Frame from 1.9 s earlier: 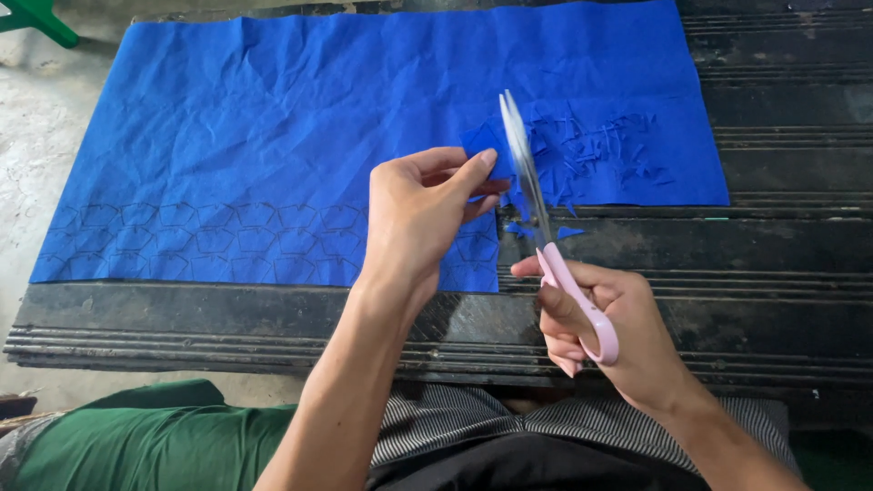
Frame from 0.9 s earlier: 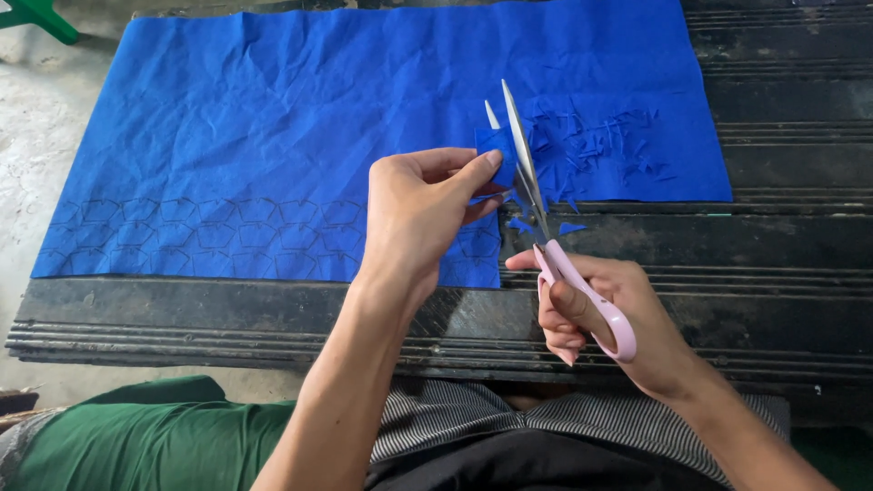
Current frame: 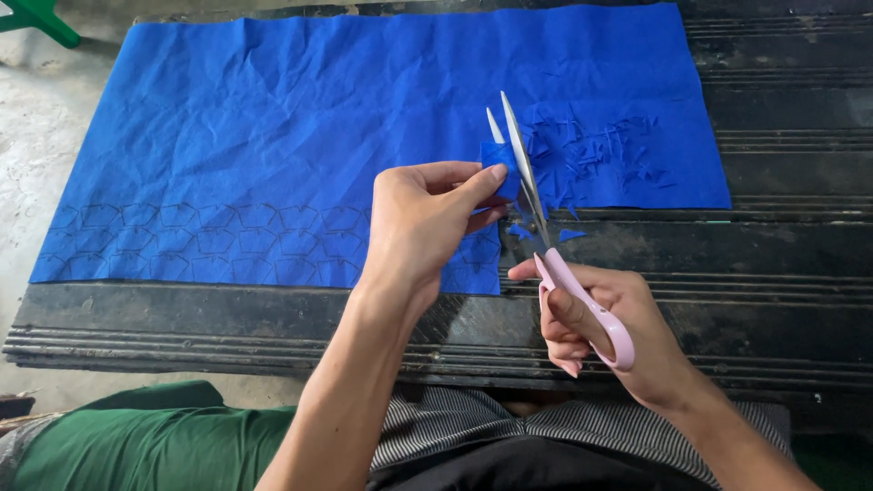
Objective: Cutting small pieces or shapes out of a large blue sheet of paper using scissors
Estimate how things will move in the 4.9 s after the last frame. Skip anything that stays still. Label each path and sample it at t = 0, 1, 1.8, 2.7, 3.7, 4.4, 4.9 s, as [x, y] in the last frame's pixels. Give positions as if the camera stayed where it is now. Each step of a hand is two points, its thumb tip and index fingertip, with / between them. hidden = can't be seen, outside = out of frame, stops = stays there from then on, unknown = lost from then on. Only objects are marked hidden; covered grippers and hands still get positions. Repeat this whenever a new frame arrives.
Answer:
pink-handled scissors: [543, 237] [542, 240] [562, 222] [542, 237] stops
small blue cutout piece: [499, 165] [499, 164] [489, 165] [476, 157] [482, 156] stops
left hand: [504, 165]/[501, 178] [504, 164]/[503, 174] [496, 168]/[491, 175] [491, 162]/[476, 147] [500, 157]/[489, 161] [503, 161]/[494, 161] [506, 158]/[497, 160]
right hand: [545, 293]/[508, 279] [539, 293]/[512, 285] [559, 270]/[529, 260] [542, 296]/[506, 274] [546, 299]/[497, 277] [547, 295]/[502, 281] [540, 292]/[507, 286]

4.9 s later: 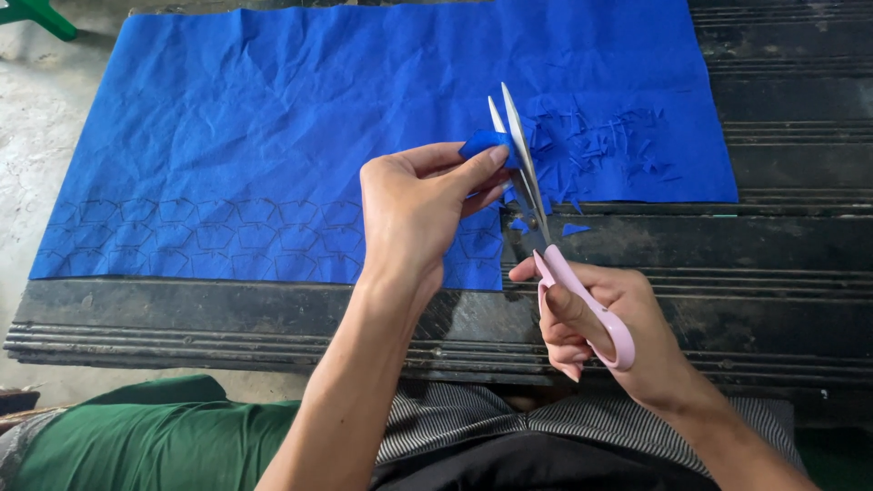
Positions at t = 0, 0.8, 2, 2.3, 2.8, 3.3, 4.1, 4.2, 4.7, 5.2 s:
pink-handled scissors: [543, 232] [539, 232] [545, 213] stops
small blue cutout piece: [488, 146] [484, 144] [514, 142] stops
left hand: [509, 150]/[499, 153] [506, 148]/[487, 156] [513, 150]/[507, 144] [514, 148]/[506, 146] [515, 150]/[507, 149] [517, 148]/[508, 149] [520, 152]/[511, 149] [521, 146]/[513, 145] [516, 140]/[511, 136] [518, 142]/[513, 137]
right hand: [543, 288]/[510, 282] [535, 291]/[514, 286] [552, 262]/[512, 289] [553, 262]/[499, 254] [552, 260]/[535, 310] [553, 264]/[533, 307] [540, 266]/[500, 257] [557, 266]/[505, 275] [561, 274]/[503, 258] [560, 277]/[501, 261]

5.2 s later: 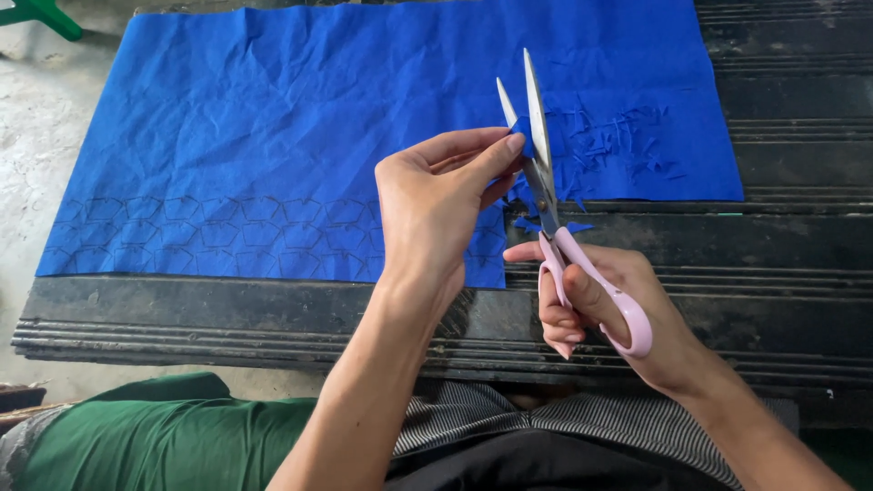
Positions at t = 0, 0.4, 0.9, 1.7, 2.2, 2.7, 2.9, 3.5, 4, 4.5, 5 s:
pink-handled scissors: [550, 213] [550, 214] [550, 219] [551, 221] [638, 120] [626, 96] [618, 99] [617, 100] [604, 126] [600, 147] [579, 171]
small blue cutout piece: [521, 135] [521, 138] [522, 142] [523, 140] [540, 142] [541, 146] [542, 154] [537, 151] [507, 170] [516, 141] [508, 139]
left hand: [521, 137]/[516, 133] [521, 140]/[515, 136] [522, 146]/[517, 140] [523, 143]/[518, 139] [524, 154]/[518, 142] [534, 162]/[529, 162] [537, 153]/[543, 170] [527, 149]/[536, 167] [497, 170]/[500, 175] [501, 143]/[504, 140] [467, 175]/[473, 172]
right hand: [564, 273]/[504, 257] [564, 275]/[503, 259] [562, 280]/[506, 261] [558, 279]/[509, 264] [556, 184]/[576, 155] [550, 168]/[569, 132] [552, 171]/[568, 136] [552, 173]/[563, 141] [548, 199]/[576, 169] [555, 215]/[579, 176] [545, 240]/[567, 197]

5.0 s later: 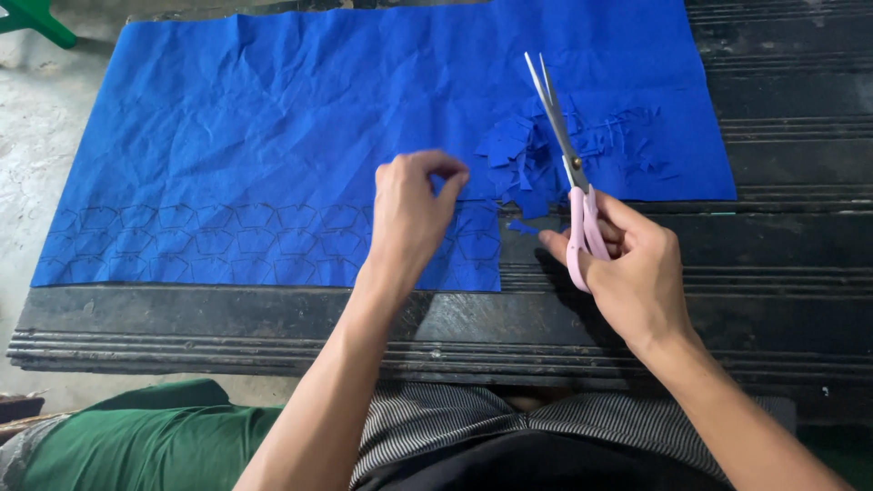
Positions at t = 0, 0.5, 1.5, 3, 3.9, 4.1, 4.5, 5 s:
pink-handled scissors: [573, 172] [562, 184] [482, 180] [403, 223] [400, 222] [399, 221] [397, 220] [391, 216]
large blue sheet: [385, 145] [375, 145] [315, 146] stops
bunch of blue cutout shapes: [520, 158] [520, 158] [520, 158] [430, 141] [390, 150] stops
left hand: [463, 176]/[468, 173] [473, 238]/[444, 182] [439, 195]/[446, 167] [392, 187]/[407, 188] [388, 189]/[407, 187] [388, 189]/[406, 187] [387, 190]/[404, 191] [382, 185]/[396, 187]
right hand: [540, 241]/[562, 197] [533, 246]/[547, 214] [462, 229]/[476, 216] [433, 160]/[438, 118] [511, 164]/[511, 137] [495, 155]/[483, 138] [435, 129]/[429, 102] [480, 181]/[481, 172]

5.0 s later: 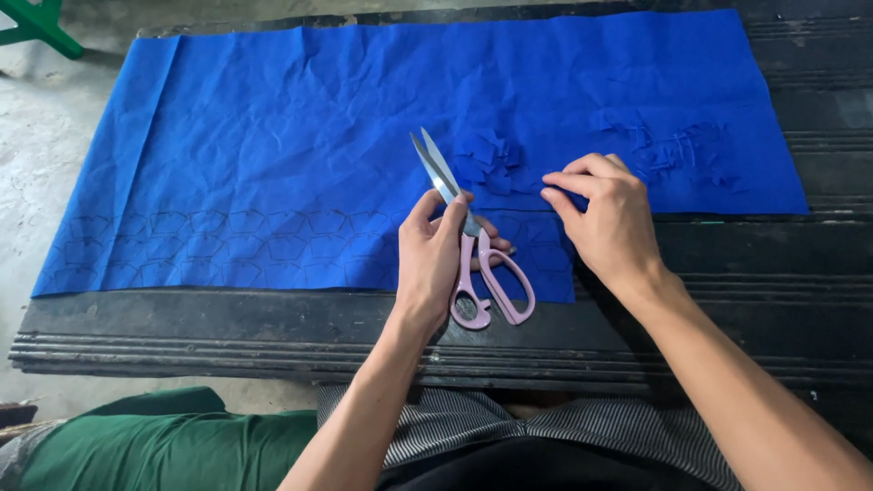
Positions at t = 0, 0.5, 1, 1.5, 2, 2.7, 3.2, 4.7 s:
pink-handled scissors: [468, 224] [471, 231] [468, 232] [469, 231] [471, 231] [473, 232] [468, 222] [433, 223]
left hand: [462, 195]/[471, 197] [466, 202]/[477, 202] [464, 203]/[473, 203] [463, 200]/[475, 206] [470, 199]/[476, 209] [469, 204]/[478, 206] [462, 193]/[476, 194] [433, 189]/[440, 197]
right hand: [545, 191]/[546, 182] [513, 147]/[503, 148] [531, 170]/[514, 156] [618, 163]/[607, 156] [588, 214]/[601, 197] [523, 154]/[513, 142] [580, 186]/[570, 180] [498, 179]/[502, 139]

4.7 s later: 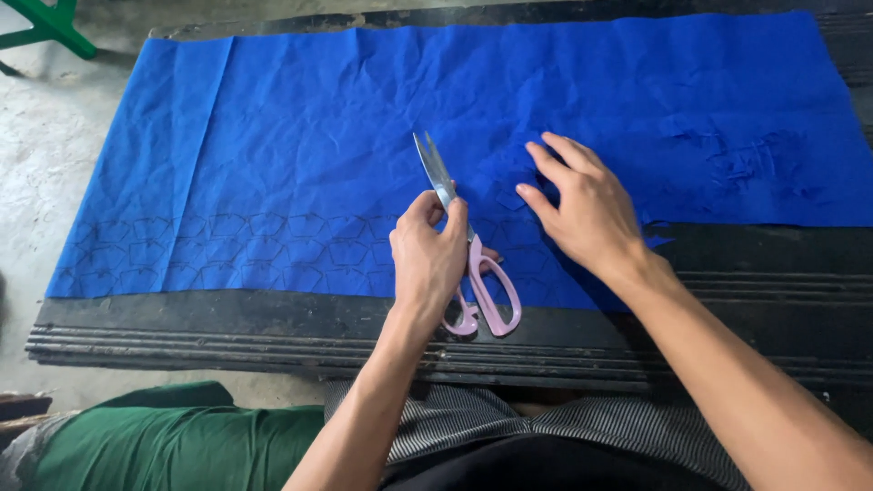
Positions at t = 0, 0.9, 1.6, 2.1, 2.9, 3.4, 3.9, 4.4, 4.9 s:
pink-handled scissors: [464, 232] [479, 228] [621, 282] [638, 289] [631, 167] [657, 223] [641, 278] [633, 304] [611, 301]
large blue sheet: [457, 164] [443, 174] [443, 174] [443, 174] [435, 170] [437, 180] [440, 188] stops
left hand: [465, 198]/[470, 205] [475, 196]/[487, 188] [628, 265]/[625, 246] [553, 261]/[552, 215] [550, 216]/[550, 206] [523, 188]/[521, 185] [506, 178]/[496, 168] [520, 182]/[512, 170] [514, 186]/[510, 171]
right hand: [524, 186]/[527, 146] [543, 205]/[538, 191] [606, 389]/[604, 370] [596, 344]/[642, 389] [590, 242]/[638, 235] [624, 281]/[664, 307] [649, 337]/[679, 366] [632, 349]/[677, 379] [626, 350]/[643, 382]

